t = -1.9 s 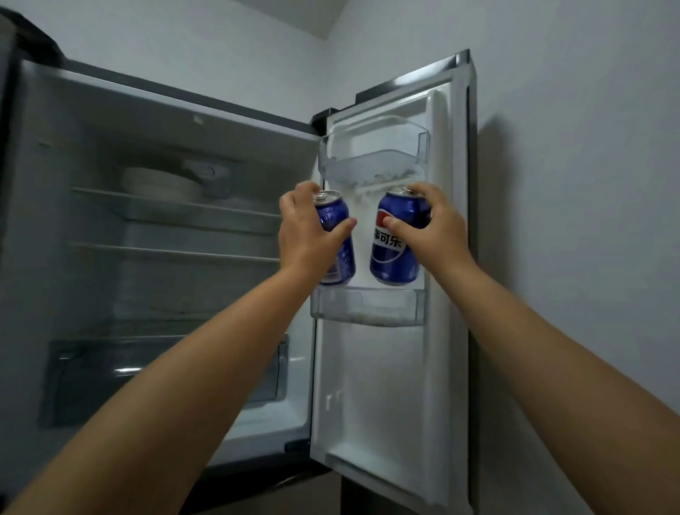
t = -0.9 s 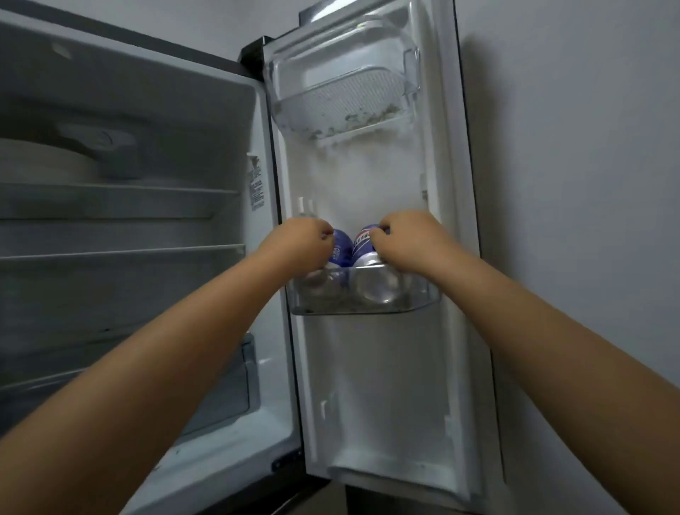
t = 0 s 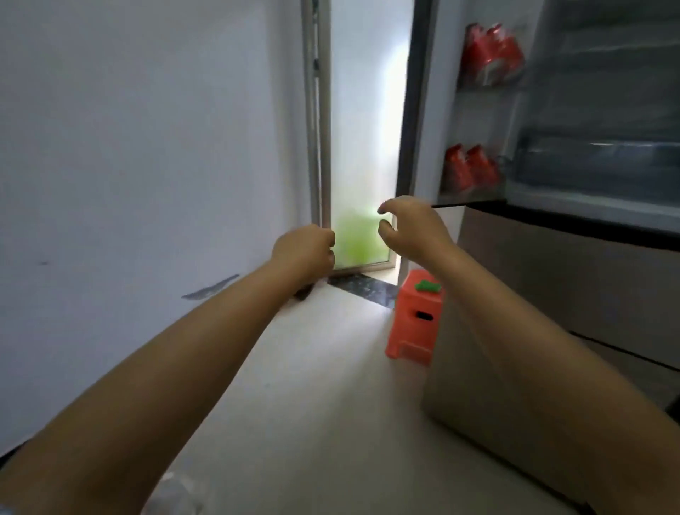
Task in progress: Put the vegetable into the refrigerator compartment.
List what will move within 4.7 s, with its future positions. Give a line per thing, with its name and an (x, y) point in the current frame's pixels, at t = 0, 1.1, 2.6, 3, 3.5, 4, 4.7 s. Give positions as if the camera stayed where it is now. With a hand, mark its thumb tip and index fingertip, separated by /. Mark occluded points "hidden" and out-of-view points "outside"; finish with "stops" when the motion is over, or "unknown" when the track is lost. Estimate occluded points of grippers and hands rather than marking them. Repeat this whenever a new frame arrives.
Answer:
clear plastic bag with red print and labels: (175, 496) (175, 496) outside outside outside outside outside
left hand: (329, 247)/(330, 241) (15, 432)/(28, 429) outside outside/(157, 513) outside outside outside
right hand: (383, 218)/(380, 209) (75, 442)/(83, 443) outside outside outside outside outside

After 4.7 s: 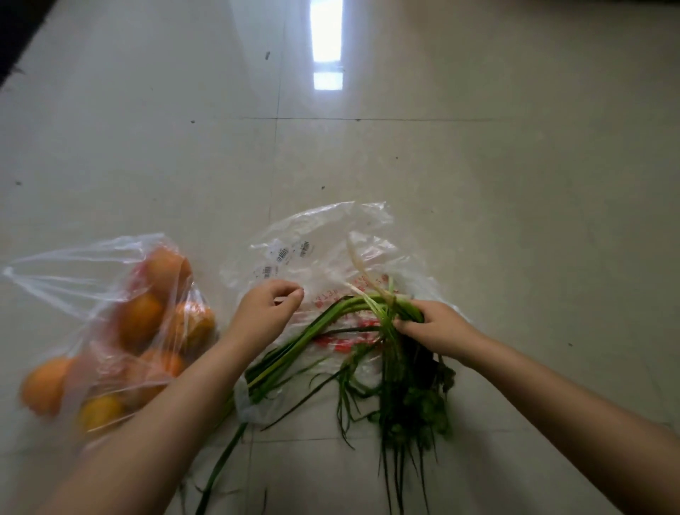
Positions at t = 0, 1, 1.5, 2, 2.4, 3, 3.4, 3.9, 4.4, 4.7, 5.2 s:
bunch of cilantro: (412, 377) (279, 383) (285, 381) (284, 366) (276, 362) (284, 369) (278, 367) (374, 201) hidden hidden hidden
bunch of thin green onions: (395, 419) (395, 419) (332, 360) (443, 367) (400, 337) (372, 391) (416, 395) (643, 136) hidden hidden hidden
left hand: (301, 285)/(306, 282) (243, 290)/(253, 305) (273, 325)/(280, 318) (286, 294)/(289, 290) (286, 294)/(291, 294) (302, 297)/(302, 290) (296, 287)/(295, 274) (361, 165)/(386, 107) unknown
right hand: (387, 323)/(386, 332) (377, 300)/(380, 314) (312, 307)/(357, 260) (381, 336)/(386, 343) (380, 264)/(360, 286) (350, 345)/(359, 337) (377, 363)/(377, 362) (578, 130)/(585, 81) unknown

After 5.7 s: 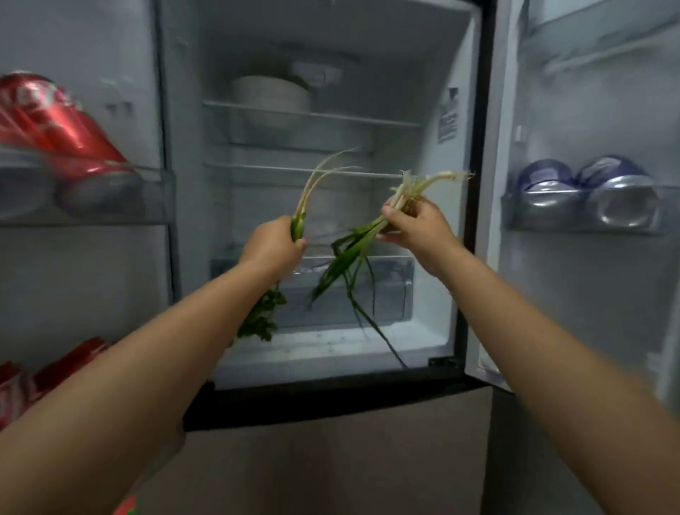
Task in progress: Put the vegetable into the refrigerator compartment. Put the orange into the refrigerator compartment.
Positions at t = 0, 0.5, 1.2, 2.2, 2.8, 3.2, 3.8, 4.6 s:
bunch of cilantro: (268, 292) (227, 223) (289, 243) (309, 246) (309, 246) hidden hidden hidden
bunch of thin green onions: (372, 231) (312, 189) (345, 247) (359, 252) (359, 252) hidden hidden hidden
clear refrigerator drawer: (319, 292) (319, 292) (319, 292) (359, 314) (398, 339) hidden hidden hidden
left hand: (304, 237)/(297, 237) (272, 202)/(272, 197) (328, 241)/(326, 228) (327, 285)/(318, 270) (180, 432)/(172, 404) unknown
right hand: (381, 209)/(384, 209) (330, 194)/(330, 193) (361, 237)/(366, 244) (386, 290)/(382, 276) (288, 374)/(281, 348) unknown

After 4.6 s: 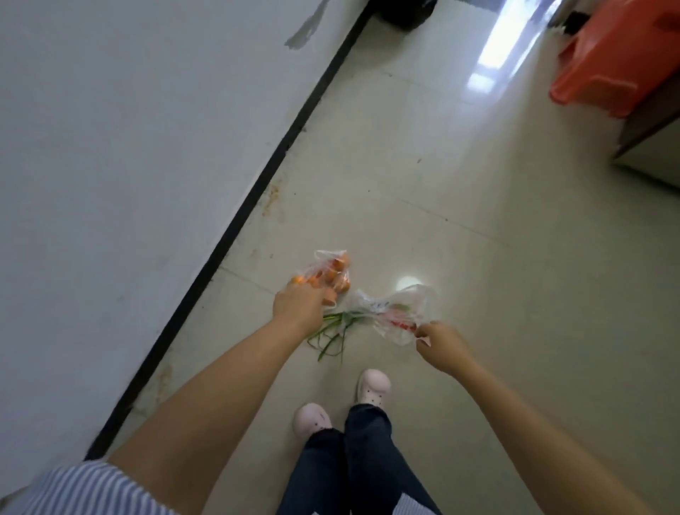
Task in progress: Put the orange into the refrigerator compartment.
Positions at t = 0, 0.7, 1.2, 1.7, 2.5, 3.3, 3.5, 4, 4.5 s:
clear plastic bag with red print and labels: (393, 313) (393, 313) (393, 313) (389, 311) (388, 311) (394, 319) (383, 302) (386, 318) (428, 330)
bunch of long thick garlic sprouts: (340, 322) (340, 322) (340, 322) (340, 322) (368, 328) (388, 333) (394, 344) (388, 342) (400, 336)
left hand: (322, 296)/(321, 287) (353, 306)/(352, 301) (364, 310)/(374, 296) (353, 289)/(362, 289) (356, 293)/(357, 291) (355, 328)/(353, 328) (342, 312)/(346, 308) (374, 294)/(376, 291) (403, 305)/(403, 298)
right hand: (420, 339)/(416, 333) (387, 353)/(385, 353) (406, 321)/(406, 317) (388, 316)/(388, 318) (378, 324)/(381, 316) (412, 322)/(424, 319) (402, 330)/(402, 321) (391, 361)/(395, 354) (405, 337)/(407, 333)

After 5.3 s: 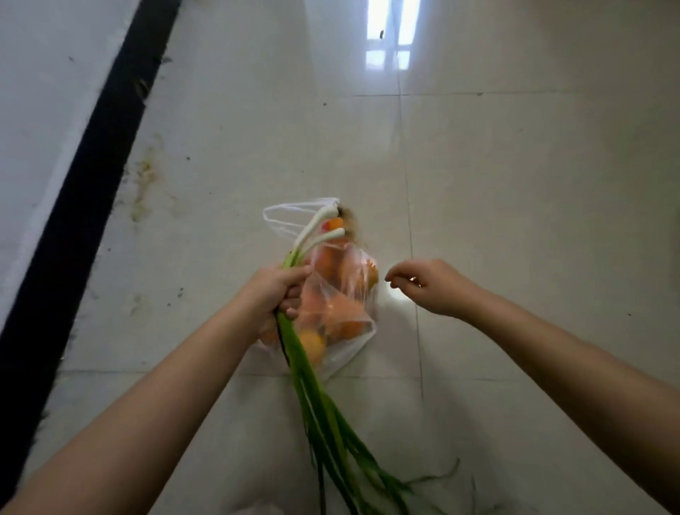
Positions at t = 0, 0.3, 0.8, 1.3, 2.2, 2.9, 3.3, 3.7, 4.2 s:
bunch of long thick garlic sprouts: (297, 356) (272, 354) (269, 358) (263, 372) (297, 348) hidden hidden hidden hidden
clear plastic bag of oranges: (329, 292) (318, 291) (315, 295) (320, 305) (330, 293) hidden hidden hidden hidden
orange: (345, 317) (345, 317) (345, 317) (345, 317) (384, 284) hidden hidden hidden hidden
left hand: (311, 271)/(302, 275) (299, 297)/(282, 291) (288, 312)/(282, 296) (281, 322)/(269, 311) (305, 259)/(306, 269) unknown
right hand: (395, 275)/(382, 276) (326, 312)/(319, 300) (329, 308)/(328, 299) (373, 336)/(363, 324) (363, 313)/(383, 256) unknown

